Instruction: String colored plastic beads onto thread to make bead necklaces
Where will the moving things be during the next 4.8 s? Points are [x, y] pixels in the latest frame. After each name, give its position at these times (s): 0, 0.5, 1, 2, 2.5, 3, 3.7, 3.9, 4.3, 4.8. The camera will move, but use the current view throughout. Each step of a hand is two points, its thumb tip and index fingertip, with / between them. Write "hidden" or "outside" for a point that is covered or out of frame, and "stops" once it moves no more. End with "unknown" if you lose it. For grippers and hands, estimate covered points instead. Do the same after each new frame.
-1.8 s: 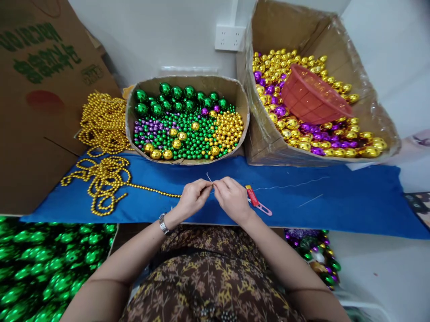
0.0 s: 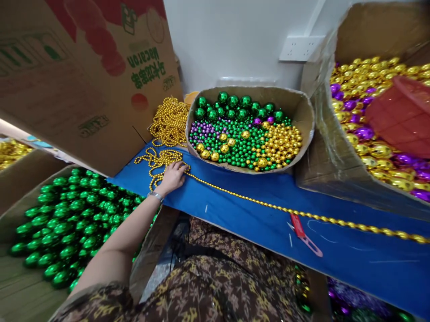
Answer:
long gold bead strand: [168, 163] [166, 171] [207, 176] [173, 167] [171, 166] [170, 168] [171, 168] [167, 165] [164, 163] [163, 162]
short gold bead strand: hidden hidden hidden hidden hidden hidden hidden [285, 196] [293, 196] [336, 203]
left hand: [182, 176]/[186, 166] [170, 165]/[171, 163] [208, 159]/[208, 152] [203, 203]/[204, 201] [206, 208]/[206, 206] [204, 206]/[205, 206] [222, 183]/[221, 183] [236, 190]/[235, 193] [227, 189]/[222, 191] [212, 170]/[208, 172]

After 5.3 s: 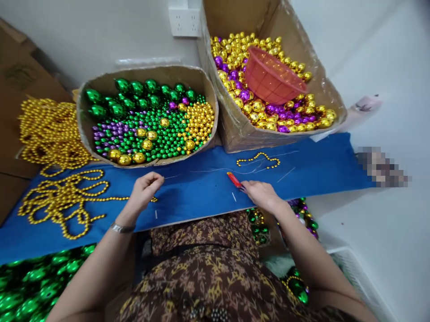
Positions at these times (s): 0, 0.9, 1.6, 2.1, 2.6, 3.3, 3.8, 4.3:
short gold bead strand: [259, 157] [259, 157] [259, 157] [259, 157] [241, 161] [230, 176] [233, 174] [230, 179]
pink thread snips: [243, 189] [213, 171] [242, 181] [227, 173] [249, 178] [236, 184] [226, 178] [218, 199]
left hand: [164, 179]/[161, 182] [156, 179]/[156, 183] [212, 172]/[212, 174] [208, 174]/[209, 176] [226, 168]/[234, 183] [216, 179]/[214, 181] [218, 180]/[215, 183] [215, 177]/[212, 180]
right hand: [246, 190]/[244, 188] [212, 175]/[216, 171] [245, 182]/[244, 178] [231, 173]/[229, 171] [250, 172]/[248, 174] [236, 186]/[234, 178] [228, 180]/[227, 177] [221, 198]/[220, 196]

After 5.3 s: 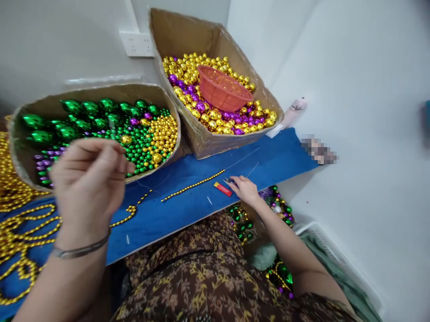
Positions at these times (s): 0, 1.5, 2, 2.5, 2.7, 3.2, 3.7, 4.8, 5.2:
long beading needle: [253, 170] [180, 188] [181, 187] [181, 188] [178, 188] [174, 186] [165, 187] [157, 174] [151, 176]
right hand: [233, 182]/[233, 177] [191, 191]/[186, 192] [190, 192]/[186, 193] [190, 192]/[185, 193] [188, 193]/[183, 193] [184, 194]/[182, 196] [183, 191]/[177, 190] [175, 182]/[171, 185] [174, 185]/[170, 187]

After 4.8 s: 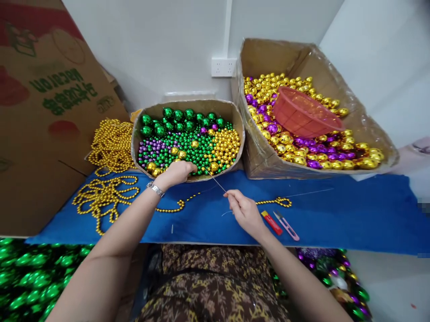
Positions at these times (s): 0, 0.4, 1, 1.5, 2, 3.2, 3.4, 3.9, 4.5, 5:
long beading needle: [220, 185] [215, 185] [213, 187] [225, 178] [222, 182] [216, 191] [217, 192] [217, 192] [217, 183] [214, 182]
small green bead: hidden [196, 165] [199, 173] [231, 185] [230, 191] [223, 197] [223, 198] [220, 195] [225, 194] [222, 193]
large gold bead: [214, 166] [214, 166] [214, 166] [214, 166] [204, 162] [205, 182] [205, 182] [210, 186] [219, 188] [217, 186]
left hand: [188, 172]/[195, 173] [196, 163]/[198, 161] [197, 170]/[195, 168] [213, 165]/[214, 158] [204, 162]/[206, 156] [208, 183]/[206, 176] [209, 185]/[205, 176] [216, 192]/[213, 181] [164, 143]/[165, 141] [175, 148]/[176, 147]

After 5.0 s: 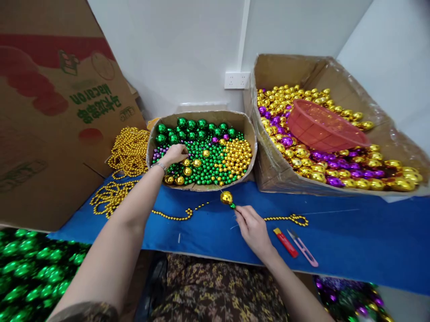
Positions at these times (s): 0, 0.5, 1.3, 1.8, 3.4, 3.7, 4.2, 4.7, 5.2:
long beading needle: [224, 193] [217, 191] [215, 192] [233, 217] [229, 193] [233, 194] [236, 190] [240, 188] [231, 190]
large gold bead: [226, 198] [222, 197] [221, 198] [222, 205] hidden hidden [242, 222] stops
small purple bead: hidden [194, 166] [205, 182] [215, 199] hidden [240, 217] stops
large green bead: hidden hidden hidden hidden hidden hidden hidden [218, 148] [212, 171]
left hand: [187, 156]/[188, 155] [194, 163]/[196, 163] [204, 181]/[208, 175] [217, 196]/[216, 193] unknown
right hand: [238, 213]/[232, 209] [234, 213]/[229, 208] [236, 215]/[230, 210] [235, 218]/[231, 213] [238, 210]/[231, 202] [240, 207]/[234, 201] [242, 202]/[236, 196] [246, 202]/[239, 196] [244, 208]/[236, 201]

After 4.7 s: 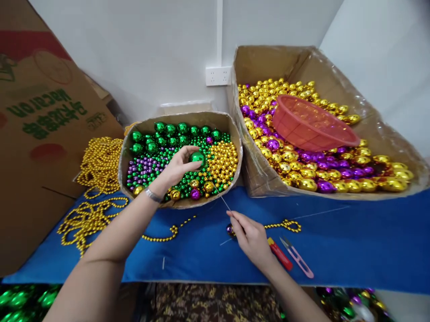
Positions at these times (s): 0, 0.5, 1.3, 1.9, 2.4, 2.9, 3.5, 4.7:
long beading needle: [226, 203] [215, 206] [224, 220] [212, 201] [214, 199] [218, 195] [214, 199] [237, 208]
large green bead: [198, 159] [190, 188] [217, 214] [222, 213] [223, 212] [228, 210] [224, 212] [230, 230]
small gold bead: hidden hidden hidden hidden hidden [208, 179] [206, 190] hidden
left hand: [201, 162]/[201, 148] [190, 190]/[192, 174] [210, 225]/[212, 200] [178, 171]/[180, 167] [211, 174]/[213, 172] [207, 179]/[208, 175] [207, 191]/[204, 187] [236, 237]/[238, 214]
right hand: [232, 220]/[225, 212] [231, 227]/[222, 218] [229, 229]/[223, 224] [232, 229]/[226, 226] [232, 229]/[226, 224] [237, 227]/[230, 222] stops

